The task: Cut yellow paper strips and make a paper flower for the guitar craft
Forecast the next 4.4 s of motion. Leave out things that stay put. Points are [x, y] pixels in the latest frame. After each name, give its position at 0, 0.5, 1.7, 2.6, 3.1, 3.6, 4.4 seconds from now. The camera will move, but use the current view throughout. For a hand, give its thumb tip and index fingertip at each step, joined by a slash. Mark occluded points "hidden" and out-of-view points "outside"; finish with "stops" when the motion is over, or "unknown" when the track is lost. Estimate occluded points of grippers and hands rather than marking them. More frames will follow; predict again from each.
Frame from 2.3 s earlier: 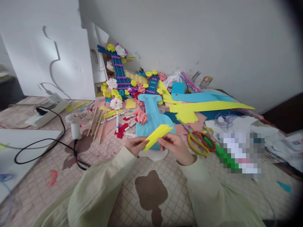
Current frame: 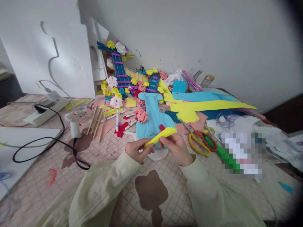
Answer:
folded yellow paper strips: [161, 135] [160, 137] [160, 139] [177, 173] [173, 165] [169, 157] [177, 165]
clear plastic thread spool: hidden hidden hidden hidden [172, 104] [156, 140] [162, 146]
left hand: [153, 145]/[154, 143] [152, 145]/[153, 145] [154, 144]/[153, 143] [158, 169]/[159, 166] [156, 164]/[157, 162] [153, 158]/[156, 158] [159, 165]/[165, 161]

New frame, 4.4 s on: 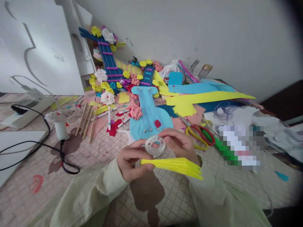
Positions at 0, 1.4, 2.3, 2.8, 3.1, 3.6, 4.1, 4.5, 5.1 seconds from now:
folded yellow paper strips: [172, 166] [165, 158] [169, 160] [163, 148] [147, 129] [155, 120] [162, 118] [162, 116] [160, 116]
clear plastic thread spool: [155, 146] [150, 141] [153, 147] [151, 139] [162, 144] [155, 145] [151, 141] [161, 140] [162, 137]
left hand: [152, 167]/[158, 163] [145, 161]/[151, 161] [153, 163]/[156, 158] [148, 153]/[150, 151] [140, 135]/[139, 135] [147, 123]/[146, 123] [155, 120]/[154, 119] [159, 120]/[157, 118] [157, 120]/[157, 118]
right hand: [165, 138]/[159, 137] [163, 148]/[159, 150] [163, 144]/[164, 145] [177, 138]/[175, 140] [168, 139]/[168, 140] [160, 137]/[158, 139] [161, 130]/[159, 130] [163, 123]/[163, 125] [165, 120]/[165, 122]

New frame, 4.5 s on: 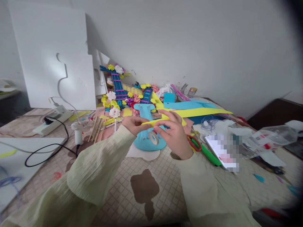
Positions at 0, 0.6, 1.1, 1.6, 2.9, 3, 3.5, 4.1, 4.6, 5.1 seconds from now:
folded yellow paper strips: [154, 123] [153, 123] [151, 124] [152, 125] [156, 124] [155, 123] [144, 133] [145, 135] stops
clear plastic thread spool: [153, 137] [154, 135] [153, 136] [154, 136] [151, 136] [149, 138] [143, 144] [147, 149] stops
left hand: [152, 126]/[151, 124] [151, 126]/[152, 125] [152, 127]/[152, 125] [152, 128]/[153, 125] [148, 127]/[146, 127] [147, 127]/[146, 127] [141, 135]/[139, 134] [140, 139]/[139, 139] stops
right hand: [155, 127]/[155, 129] [156, 125]/[156, 126] [155, 125]/[154, 126] [155, 124]/[153, 126] [166, 125]/[165, 116] unknown

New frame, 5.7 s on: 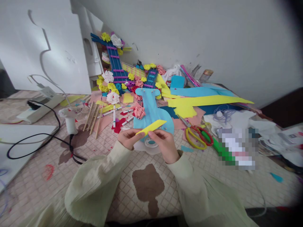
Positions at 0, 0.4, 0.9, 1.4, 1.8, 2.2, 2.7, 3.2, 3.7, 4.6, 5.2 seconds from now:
folded yellow paper strips: [151, 127] [152, 128] [152, 128] [155, 129] [153, 133] [151, 134] [152, 134] [148, 135] [147, 135] [148, 135] [147, 132]
smartphone with lit screen: [237, 149] [237, 149] [237, 149] [237, 149] [237, 149] [237, 149] [237, 149] [237, 149] [233, 146] [234, 148] [247, 152]
left hand: [145, 133]/[144, 133] [145, 134]/[145, 134] [146, 135]/[145, 135] [147, 136]/[147, 137] [147, 136]/[149, 134] [147, 134]/[148, 135] [149, 138]/[148, 136] [147, 138]/[144, 136] [146, 137]/[143, 135] [148, 137]/[143, 135] [145, 134]/[142, 133]
right hand: [149, 133]/[149, 136] [150, 132]/[149, 136] [149, 133]/[149, 138] [150, 133]/[150, 132] [149, 136]/[148, 135] [148, 137]/[147, 135] [148, 137]/[147, 136] [169, 140]/[168, 133] [243, 136]/[242, 125] [232, 143]/[241, 138] [238, 149]/[262, 142]

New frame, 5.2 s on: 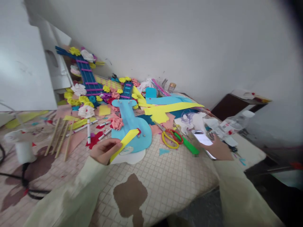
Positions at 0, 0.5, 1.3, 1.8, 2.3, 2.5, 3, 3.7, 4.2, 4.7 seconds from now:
folded yellow paper strips: [125, 143] [116, 137] [110, 135] [117, 140] [123, 143] [124, 144] [122, 142] [124, 144] [124, 145] [127, 148]
clear plastic thread spool: [126, 151] [126, 151] [126, 151] [117, 152] [120, 156] [121, 158] [129, 152] [133, 149] stops
smartphone with lit screen: [205, 144] [163, 166] [128, 183] stops
left hand: [123, 145]/[120, 145] [114, 139]/[112, 139] [108, 138]/[106, 137] [115, 142]/[113, 142] [120, 146]/[119, 145] [122, 146]/[120, 146] [121, 143]/[119, 144] [121, 144]/[121, 145] [122, 146]/[123, 147] [125, 148]/[126, 147]
right hand: [199, 142]/[211, 134] [161, 174]/[168, 150] [128, 152]/[131, 160] [120, 149]/[113, 146] [127, 145]/[117, 154] [127, 146]/[118, 156] [127, 149]/[123, 152] [127, 148]/[130, 151] [127, 149]/[128, 151] [127, 151]/[128, 152]

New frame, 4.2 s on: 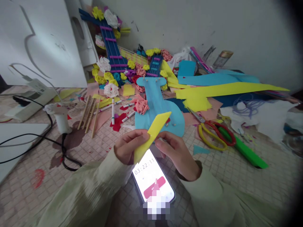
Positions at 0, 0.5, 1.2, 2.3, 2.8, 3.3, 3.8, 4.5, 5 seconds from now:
folded yellow paper strips: [152, 134] [156, 139] [158, 140] [160, 137] [160, 137] [156, 138] [152, 134] [153, 135] [158, 136]
left hand: [150, 136]/[150, 137] [154, 140]/[153, 138] [156, 142]/[154, 140] [158, 140]/[156, 139] [156, 139]/[156, 139] [160, 141]/[156, 142] [154, 135]/[150, 138] [154, 137]/[152, 138] [158, 141]/[156, 140]
right hand: [155, 141]/[155, 142] [155, 143]/[155, 144] [156, 145]/[159, 146] [158, 142]/[159, 141] [159, 142]/[158, 141] [155, 146]/[158, 142] [157, 143]/[157, 145] [158, 140]/[160, 143] [158, 142]/[162, 146]

